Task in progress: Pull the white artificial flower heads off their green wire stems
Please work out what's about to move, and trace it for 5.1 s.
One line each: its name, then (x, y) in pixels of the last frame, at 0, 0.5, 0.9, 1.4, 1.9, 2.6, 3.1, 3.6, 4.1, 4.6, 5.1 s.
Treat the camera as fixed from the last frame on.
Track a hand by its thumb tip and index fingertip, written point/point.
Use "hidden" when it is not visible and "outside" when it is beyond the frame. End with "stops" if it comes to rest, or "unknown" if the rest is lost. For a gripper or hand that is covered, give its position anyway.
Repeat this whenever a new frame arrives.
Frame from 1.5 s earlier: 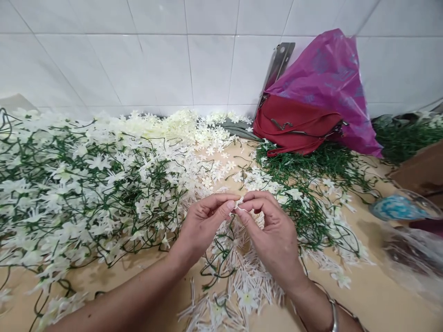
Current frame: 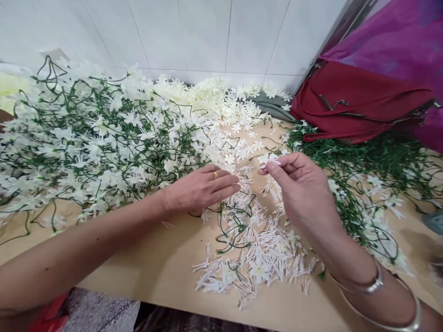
green wire stem: (234, 228) (235, 224) (237, 221) (232, 218) (229, 222) (229, 222) (229, 226) stops
white artificial flower head: (269, 162) (257, 174) (270, 169) (259, 181) (247, 191) (243, 196) (234, 197) (235, 196) (230, 199) (233, 195) (229, 198)
left hand: (221, 189)/(239, 192) (243, 185)/(240, 192) (233, 174)/(233, 169) (224, 170)/(228, 162) (211, 195)/(217, 175) (215, 191)/(223, 189) (225, 198)/(227, 198) (226, 193)/(225, 197) (227, 193)/(224, 202) (226, 195)/(225, 197) (226, 192)/(224, 201)
right hand: (265, 165)/(272, 168) (258, 175)/(262, 175) (268, 171)/(273, 173) (254, 180)/(259, 184) (241, 193)/(249, 196) (238, 193)/(243, 191) (233, 198)/(237, 197) (233, 197)/(237, 197) (225, 198)/(232, 200) (229, 194)/(234, 197) (226, 195)/(232, 198)

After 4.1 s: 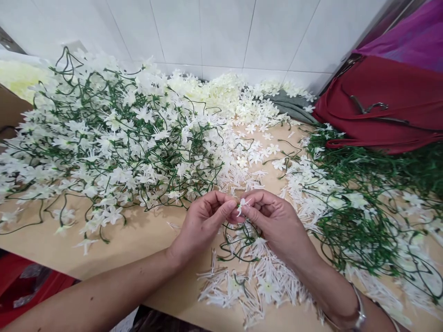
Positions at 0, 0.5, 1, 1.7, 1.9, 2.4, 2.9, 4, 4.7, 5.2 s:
white artificial flower head: (242, 207) (245, 202) (241, 206) (244, 206) (239, 200) (260, 247) stops
small clump of white petals: hidden hidden hidden hidden hidden hidden hidden (245, 151) (236, 166) (250, 182)
left hand: (241, 201)/(236, 210) (239, 202)/(237, 204) (239, 200)/(235, 209) (238, 203)/(236, 212) (238, 204)/(236, 213) (229, 200)/(230, 181) (220, 194)/(231, 187) (225, 195)/(231, 181) (227, 194)/(230, 181) (230, 198)/(231, 187)
right hand: (238, 206)/(245, 208) (243, 202)/(247, 205) (238, 203)/(244, 206) (239, 204)/(244, 207) (238, 201)/(241, 204) (265, 185)/(263, 183) (272, 179)/(270, 183) (260, 148)/(253, 148) (240, 180)/(241, 181) (258, 209)/(253, 211)

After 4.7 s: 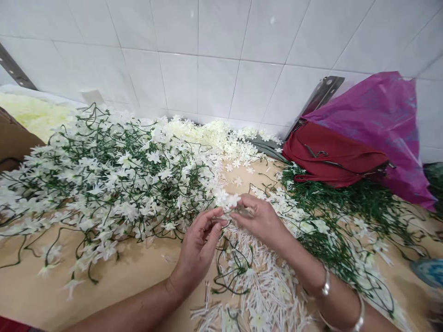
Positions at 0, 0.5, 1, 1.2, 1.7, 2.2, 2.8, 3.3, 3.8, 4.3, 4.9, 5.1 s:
white artificial flower head: hidden hidden (254, 214) (254, 215) (251, 219) (251, 219) (253, 222) (253, 226) (261, 220) (239, 249) (262, 239) (268, 229)
small clump of white petals: (226, 199) (241, 204) stops
left hand: (220, 224)/(222, 211) (222, 227)/(223, 218) (205, 218)/(208, 211) (177, 194)/(172, 175) (235, 217)/(236, 216) (235, 215)/(234, 217) (248, 220)/(252, 218) (254, 224)/(254, 226) (240, 207)/(247, 197) (232, 202)/(244, 188) (251, 230)/(265, 219) (238, 210)/(244, 207)
right hand: (230, 211)/(231, 212) (245, 237)/(242, 239) (258, 221)/(258, 213) (258, 222)/(256, 218) (256, 222)/(254, 220) (254, 222)/(253, 221) (254, 224)/(257, 231) (252, 225)/(257, 233) (264, 220)/(263, 221) (240, 241)/(241, 243) (261, 238)/(263, 242) (268, 228)/(269, 229)

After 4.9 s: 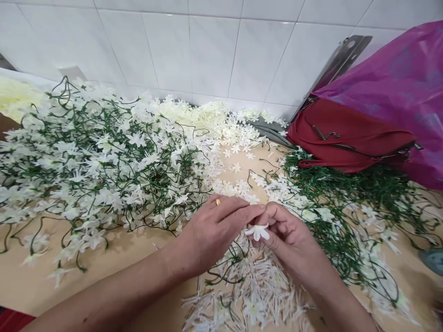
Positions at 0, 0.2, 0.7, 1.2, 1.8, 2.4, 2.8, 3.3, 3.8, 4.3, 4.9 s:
green wire stem: (227, 266) (227, 255) (229, 256) (228, 257) (227, 260) (227, 259) (227, 267) (229, 281) stops
white artificial flower head: (258, 231) (266, 219) (256, 213) (252, 220) (244, 218) (243, 217) (245, 216) hidden hidden hidden hidden
heap of cream flower petals: (221, 120) (221, 120) (221, 120) (221, 120) (221, 120) (221, 120) (221, 120) (221, 120) (212, 120) (235, 182) (251, 190)
left hand: (245, 220)/(262, 209) (232, 198)/(240, 195) (238, 205)/(244, 206) (239, 211)/(240, 217) (241, 215)/(236, 222) (241, 215)/(236, 222) (243, 213)/(239, 220) (178, 178)/(199, 138) (206, 179)/(213, 162) (208, 184)/(212, 171) (222, 252)/(226, 259)
right hand: (256, 230)/(258, 233) (265, 219)/(266, 219) (254, 214)/(255, 215) (253, 219)/(255, 221) (242, 217)/(245, 221) (241, 216)/(243, 221) (243, 213)/(245, 217) (243, 159)/(240, 159) (200, 123)/(204, 120) (237, 178)/(235, 169) (259, 252)/(258, 257)

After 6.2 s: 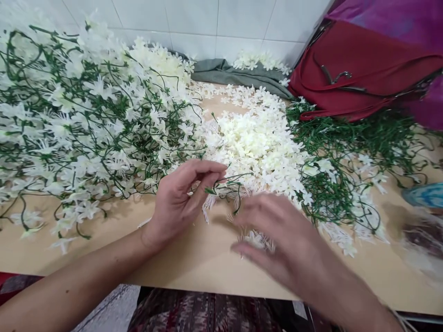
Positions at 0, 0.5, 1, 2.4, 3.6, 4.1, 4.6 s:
green wire stem: (227, 189) (223, 186) (223, 188) (209, 181) (226, 200) stops
white artificial flower head: hidden hidden (263, 152) (275, 149) (275, 145) (259, 148) (271, 151)
pile of white plastic stamens: (256, 231) (257, 191) stops
left hand: (219, 178)/(225, 171) (216, 175)/(226, 173) (229, 182)/(230, 175) (198, 161)/(213, 164) (231, 151)/(243, 156) (257, 146)/(258, 149) (266, 151)/(277, 151)
right hand: (234, 240)/(233, 226) (259, 177)/(252, 179) (259, 152)/(260, 149) (270, 151)/(259, 148) (278, 147)/(276, 149) (260, 157)/(263, 165) (268, 154)/(275, 167)

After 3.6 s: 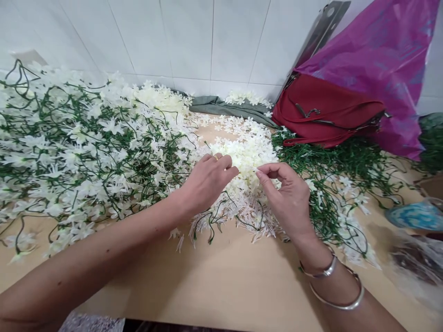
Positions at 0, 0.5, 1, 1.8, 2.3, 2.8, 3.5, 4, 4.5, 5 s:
green wire stem: (210, 222) (210, 222) (210, 222) (210, 222) (210, 222) (210, 222) (210, 222) (210, 222) (210, 222) (203, 215)
white artificial flower head: (258, 171) (243, 173) (252, 176) (250, 172) (253, 175) (253, 173) (258, 172) (257, 174) (274, 183) (290, 160)
left hand: (221, 175)/(232, 179) (241, 171)/(243, 174) (248, 176)/(257, 177) (249, 172)/(248, 173) (250, 176)/(250, 177) (251, 176)/(252, 176) (255, 172)/(255, 174) (257, 179)/(253, 177) (249, 172)/(254, 168) (276, 212)/(250, 201)
right hand: (260, 172)/(259, 173) (245, 181)/(248, 188) (250, 180)/(257, 191) (251, 177)/(254, 185) (250, 178)/(256, 187) (253, 176)/(261, 178) (260, 175)/(261, 173) (259, 175)/(262, 177) (274, 178)/(276, 179) (290, 158)/(293, 159)

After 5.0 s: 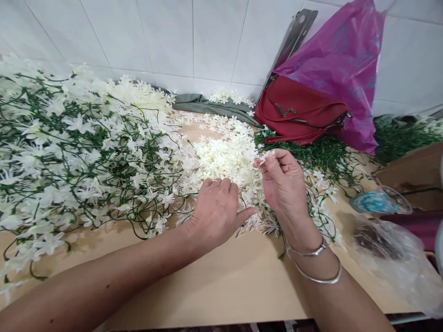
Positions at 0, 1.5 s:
green wire stem: (187, 216) (179, 210)
white artificial flower head: (267, 158) (189, 173)
left hand: (257, 208)/(234, 198) (177, 177)/(180, 174)
right hand: (266, 155)/(270, 156) (186, 171)/(192, 175)

